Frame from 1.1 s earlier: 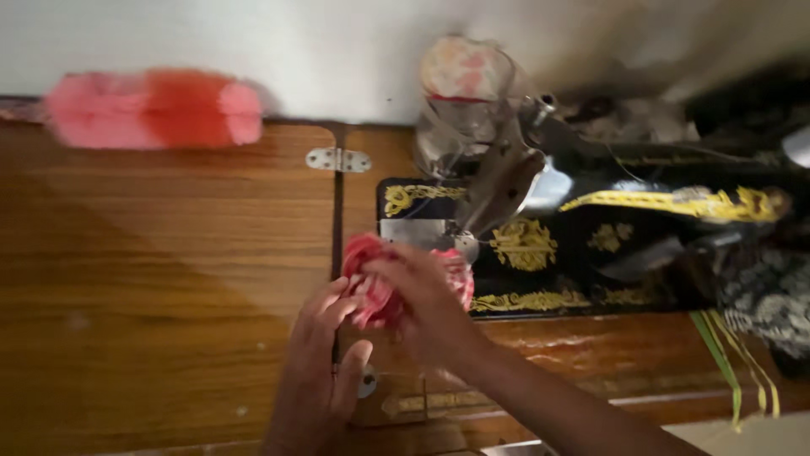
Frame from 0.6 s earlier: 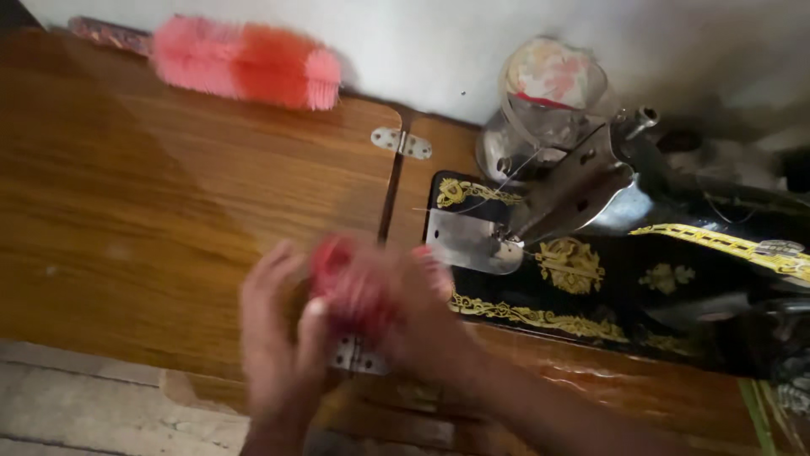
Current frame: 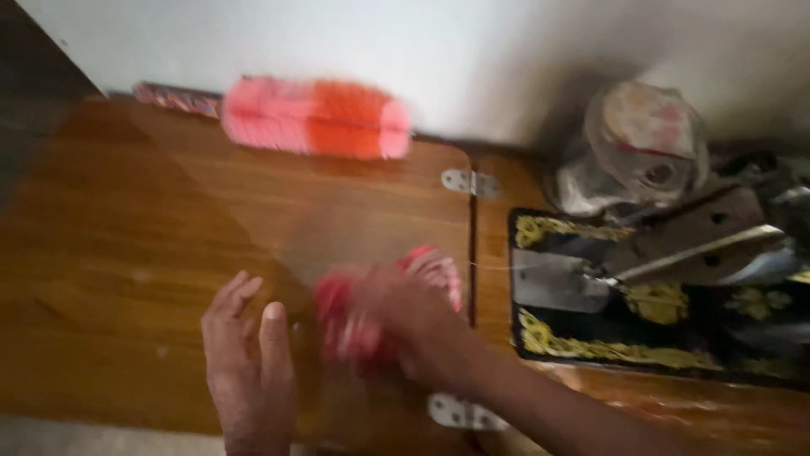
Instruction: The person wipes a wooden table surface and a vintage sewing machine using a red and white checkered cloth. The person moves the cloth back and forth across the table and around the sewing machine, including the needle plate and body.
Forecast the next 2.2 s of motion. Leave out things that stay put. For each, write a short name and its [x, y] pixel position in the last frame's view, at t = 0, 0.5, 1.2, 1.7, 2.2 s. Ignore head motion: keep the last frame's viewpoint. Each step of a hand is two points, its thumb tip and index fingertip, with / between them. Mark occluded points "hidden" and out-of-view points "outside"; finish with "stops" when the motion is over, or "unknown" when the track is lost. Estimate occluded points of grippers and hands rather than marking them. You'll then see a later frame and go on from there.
red and white checkered cloth: [380, 308] [275, 247] [127, 133] [371, 303] [410, 289]
left hand: [280, 309]/[259, 283] [230, 251]/[229, 211] [201, 171]/[207, 139] [335, 322]/[369, 291] [377, 309]/[403, 268]
right hand: [383, 332]/[358, 298] [381, 222]/[403, 184] [380, 247]/[380, 226] [495, 241]/[521, 226] outside

